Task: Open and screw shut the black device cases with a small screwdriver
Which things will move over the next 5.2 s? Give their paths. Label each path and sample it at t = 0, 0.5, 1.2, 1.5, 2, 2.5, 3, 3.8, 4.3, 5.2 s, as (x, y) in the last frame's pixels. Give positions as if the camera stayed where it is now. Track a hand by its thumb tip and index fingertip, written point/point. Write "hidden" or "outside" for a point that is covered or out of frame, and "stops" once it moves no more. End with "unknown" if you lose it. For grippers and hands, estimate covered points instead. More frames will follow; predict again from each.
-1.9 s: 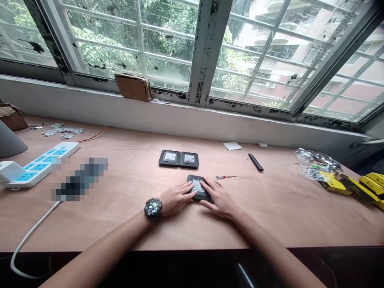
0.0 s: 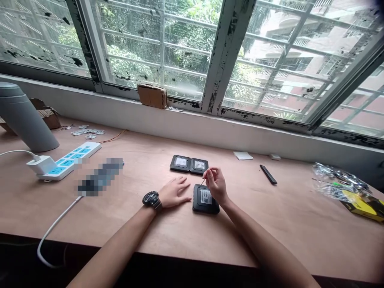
black device case with white label: (205, 199) (205, 199) (204, 197) (204, 196) (164, 181) (164, 159) (170, 162) (181, 164) stops
black device case with white label: (199, 166) (199, 166) (199, 166) (199, 166) (199, 166) (199, 166) (207, 167) (209, 204) (212, 203) (212, 203)
small red-handled screwdriver: (204, 180) (203, 178) (227, 178) (229, 181) (229, 187) (230, 186) (237, 185) (237, 185) (226, 189) (239, 177)
left hand: (191, 200)/(190, 184) (190, 199)/(190, 183) (186, 199)/(200, 191) (217, 217)/(220, 193) (173, 190)/(171, 174) (174, 163)/(169, 154) (181, 167)/(177, 158) (194, 174)/(190, 162) (192, 177)/(194, 167) (192, 195)/(194, 186)
right hand: (209, 171)/(208, 172) (205, 173)/(203, 174) (219, 180)/(219, 181) (219, 181)/(219, 182) (218, 191)/(215, 192) (220, 189)/(219, 189) (207, 180)/(205, 170) (210, 225)/(210, 189) (225, 190)/(222, 190) (236, 180)/(232, 176)

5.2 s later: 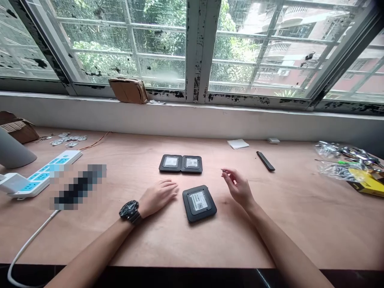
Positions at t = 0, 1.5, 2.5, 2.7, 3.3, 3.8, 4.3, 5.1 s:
black device case with white label: (199, 203) (199, 203) (199, 203) (199, 203) (200, 204) (198, 207) (197, 206) (177, 209)
small red-handled screwdriver: (226, 172) (209, 180) (192, 184) (195, 181) (225, 184) (231, 182) stops
left hand: (179, 196)/(182, 185) (184, 216)/(188, 182) (180, 211)/(184, 182) (179, 211)/(184, 182) (196, 228)/(198, 185) (194, 224)/(195, 182) (194, 227)/(193, 180) (187, 231)/(181, 182)
right hand: (225, 174)/(222, 170) (214, 172)/(211, 175) (193, 176)/(191, 177) (200, 172)/(195, 175) (217, 187)/(215, 185) (203, 195)/(209, 189) (195, 199)/(207, 191) (205, 192)/(213, 188)

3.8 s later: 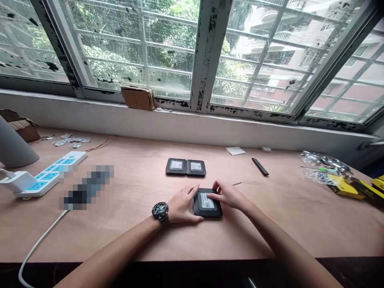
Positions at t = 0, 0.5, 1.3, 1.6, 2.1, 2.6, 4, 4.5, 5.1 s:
black device case with white label: (208, 204) (208, 203) (195, 202) (187, 203) (198, 199) (204, 193) (204, 193) (197, 197) (197, 196)
black case lid: hidden hidden (215, 193) (213, 192) (218, 199) (214, 199) (226, 193) hidden hidden
left hand: (202, 222)/(202, 183) (202, 224)/(200, 182) (196, 228)/(189, 183) (184, 224)/(176, 189) (184, 220)/(182, 181) (176, 215)/(177, 186) (183, 198)/(183, 180) (180, 190)/(181, 181) (180, 190)/(182, 182)
right hand: (209, 195)/(213, 190) (201, 199)/(211, 192) (213, 190)/(220, 187) (221, 191)/(219, 192) (232, 197)/(226, 197) (234, 216)/(229, 191) (229, 189)/(216, 170) (194, 219)/(187, 188) (193, 217)/(189, 188)

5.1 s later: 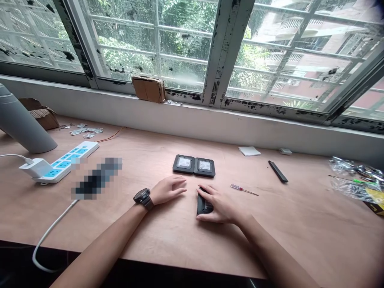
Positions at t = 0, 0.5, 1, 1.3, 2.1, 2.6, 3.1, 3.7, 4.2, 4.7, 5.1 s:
black device case with white label: (206, 205) (206, 207) (208, 208) (213, 209) (215, 209) (217, 207) (221, 204) (219, 203) (218, 204) stops
small red-handled screwdriver: (243, 190) (243, 190) (243, 190) (243, 190) (243, 190) (239, 188) (238, 181) (229, 184) (233, 183) (212, 181) (221, 181)
left hand: (187, 190)/(189, 182) (186, 190)/(189, 183) (186, 189)/(188, 184) (185, 187)/(187, 182) (198, 219)/(212, 218) (202, 217)/(208, 197) (208, 216)/(211, 188) (207, 225)/(210, 189) (204, 224)/(206, 186) (193, 205)/(193, 182) (192, 195)/(193, 182)
right hand: (199, 222)/(196, 190) (199, 216)/(199, 191) (198, 217)/(199, 194) (212, 220)/(210, 187) (221, 233)/(217, 197) (241, 192)/(237, 181) (245, 174)/(240, 167) (235, 180)/(228, 176) (240, 178)/(236, 177) (216, 178)/(210, 178) (225, 174)/(228, 176)

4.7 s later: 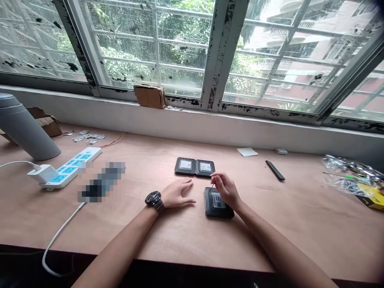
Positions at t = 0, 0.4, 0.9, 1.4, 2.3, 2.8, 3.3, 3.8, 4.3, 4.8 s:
black device case with white label: (218, 203) (218, 203) (219, 202) (211, 196) (168, 183) (169, 162) (177, 164) stops
black device case with white label: (205, 168) (205, 168) (205, 168) (205, 168) (205, 168) (205, 168) (205, 168) (217, 170) (211, 199) (211, 198)
small red-handled screwdriver: (214, 181) (223, 180) (238, 178) (235, 183) (234, 186) (235, 185) (235, 186) (244, 175) (242, 176) (234, 183)
left hand: (196, 204)/(195, 182) (194, 195)/(195, 183) (200, 206)/(211, 200) (193, 218)/(205, 209) (174, 193)/(176, 177) (179, 168)/(176, 160) (187, 170)/(184, 161) (217, 175)/(214, 165) (209, 210)/(206, 190) (209, 211)/(206, 189)
right hand: (217, 177)/(211, 177) (226, 173)/(228, 175) (234, 179)/(236, 179) (229, 185)/(230, 187) (227, 189)/(228, 190) (228, 189)/(229, 190) (227, 190)/(228, 192) (237, 176)/(238, 176) (235, 176)/(236, 177) (228, 186)/(229, 186)

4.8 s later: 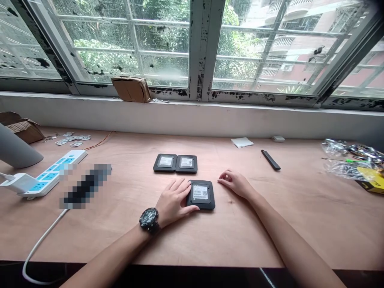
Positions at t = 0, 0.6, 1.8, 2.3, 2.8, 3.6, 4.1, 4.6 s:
black device case with white label: (201, 194) (204, 200) (209, 204) stops
small red-handled screwdriver: (224, 178) (230, 170) (216, 187) (203, 185) (200, 184) (228, 174) (242, 181) (242, 181)
left hand: (198, 209)/(195, 186) (190, 195)/(192, 181) (202, 232)/(202, 186) (186, 217)/(186, 183) (187, 216)/(187, 185) (189, 214)/(189, 186) (206, 231)/(203, 184) (205, 230)/(200, 182)
right hand: (220, 180)/(221, 180) (226, 171)/(226, 171) (216, 181)/(215, 182) (208, 177)/(206, 178) (204, 178)/(202, 180) (224, 175)/(224, 174) (218, 197)/(215, 184) (207, 197)/(216, 189)

